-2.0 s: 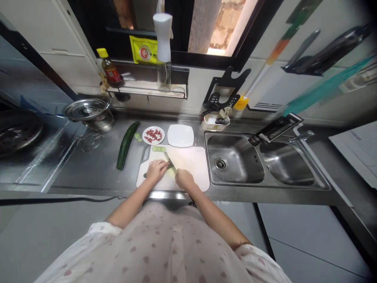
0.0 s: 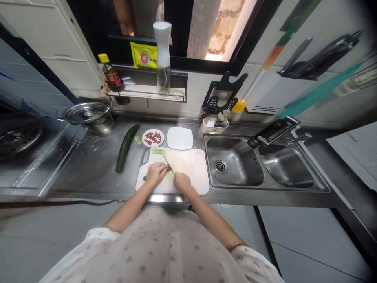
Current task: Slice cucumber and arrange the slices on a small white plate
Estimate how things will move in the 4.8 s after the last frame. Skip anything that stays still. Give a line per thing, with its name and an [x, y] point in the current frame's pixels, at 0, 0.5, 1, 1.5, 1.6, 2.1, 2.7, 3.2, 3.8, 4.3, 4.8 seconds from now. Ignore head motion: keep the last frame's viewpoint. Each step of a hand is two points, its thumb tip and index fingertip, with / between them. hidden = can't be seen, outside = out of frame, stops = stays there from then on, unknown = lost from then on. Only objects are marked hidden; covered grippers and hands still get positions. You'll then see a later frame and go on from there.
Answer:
kitchen knife with black handle: [171, 169] [173, 171] [173, 171] [172, 171] [171, 170] [173, 172] [172, 169] [173, 172] [176, 178] [172, 171] [175, 175]
right hand: [178, 178]/[175, 178] [179, 179]/[177, 180] [179, 180]/[176, 180] [179, 180]/[176, 180] [178, 179]/[175, 178] [180, 181]/[177, 181] [178, 178]/[176, 179] [179, 181]/[176, 181] [183, 188]/[181, 188] [178, 179]/[175, 178] [181, 184]/[179, 183]

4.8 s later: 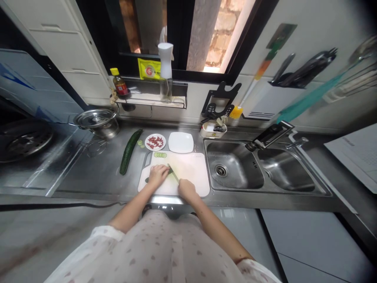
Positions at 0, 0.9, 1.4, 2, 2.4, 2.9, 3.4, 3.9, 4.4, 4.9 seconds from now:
kitchen knife with black handle: [176, 177] [184, 179] [187, 179] [190, 178] [193, 176] [195, 175] [193, 173] [191, 173] [188, 175] [183, 175]
thin cucumber slice: hidden hidden [176, 168] [174, 163] [166, 160] [166, 156] stops
left hand: [168, 170]/[170, 170] [165, 166]/[166, 164] [176, 171]/[175, 166] [172, 164]/[172, 165] [166, 160]/[164, 159] [164, 156]/[165, 153] [163, 155]/[165, 153] [164, 157]/[165, 155] [166, 168]/[166, 168] [165, 170]/[166, 170]
right hand: [182, 185]/[180, 185] [188, 185]/[190, 185] [191, 186]/[190, 178] [195, 185]/[195, 180] [197, 184]/[198, 174] [197, 181]/[196, 184] [195, 182]/[195, 185] [192, 179]/[193, 184] [190, 181]/[191, 186] [186, 182]/[187, 185]

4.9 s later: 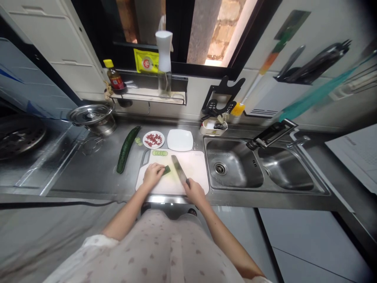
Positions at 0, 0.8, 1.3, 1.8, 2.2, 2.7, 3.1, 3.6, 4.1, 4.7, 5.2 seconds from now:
kitchen knife with black handle: [182, 175] [175, 174] [175, 172] [176, 175] [178, 180] [174, 174] [176, 177] [174, 172] stops
right hand: [184, 182]/[186, 184] [179, 182]/[180, 183] [178, 181]/[179, 182] [179, 184]/[180, 186] [183, 190]/[184, 191] [179, 183]/[179, 183] [182, 187]/[182, 188] [178, 181]/[179, 182] [178, 181]/[178, 182] [179, 184]/[180, 185] [178, 182]/[178, 182]

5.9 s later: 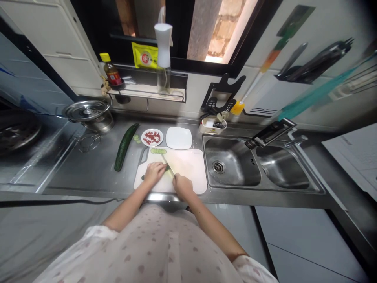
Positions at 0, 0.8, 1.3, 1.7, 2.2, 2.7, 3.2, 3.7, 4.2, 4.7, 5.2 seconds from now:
kitchen knife with black handle: [171, 169] [173, 173] [171, 169] [172, 172] [172, 172] [170, 169] [175, 177] [169, 168] [174, 177] [179, 186] [190, 179]
right hand: [175, 178]/[176, 178] [177, 181]/[178, 181] [175, 178]/[175, 178] [176, 180]/[177, 180] [176, 180]/[177, 181] [174, 177]/[175, 178] [179, 186]/[180, 187] [173, 176]/[174, 177] [179, 186]/[179, 186] [185, 196]/[186, 196] [194, 190]/[195, 192]

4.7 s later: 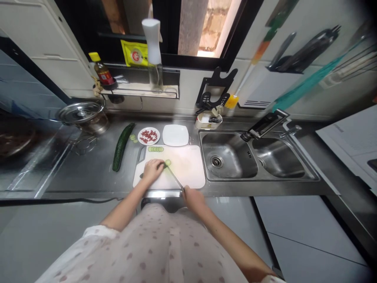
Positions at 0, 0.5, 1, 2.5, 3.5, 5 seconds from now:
kitchen knife with black handle: [178, 182] [188, 174] [188, 170] [189, 169] [182, 169] [173, 171]
thin cucumber slice: [168, 162] [169, 162] [170, 163] [163, 148] stops
left hand: [163, 165]/[164, 163] [169, 162]/[168, 160] [169, 162]/[168, 162] [159, 151]/[160, 150] [163, 164]/[164, 163] [163, 165]/[164, 164]
right hand: [184, 192]/[185, 192] [192, 185]/[194, 186] [192, 180]/[194, 183] [192, 179]/[194, 183] [186, 178]/[187, 180] [177, 179]/[178, 181]

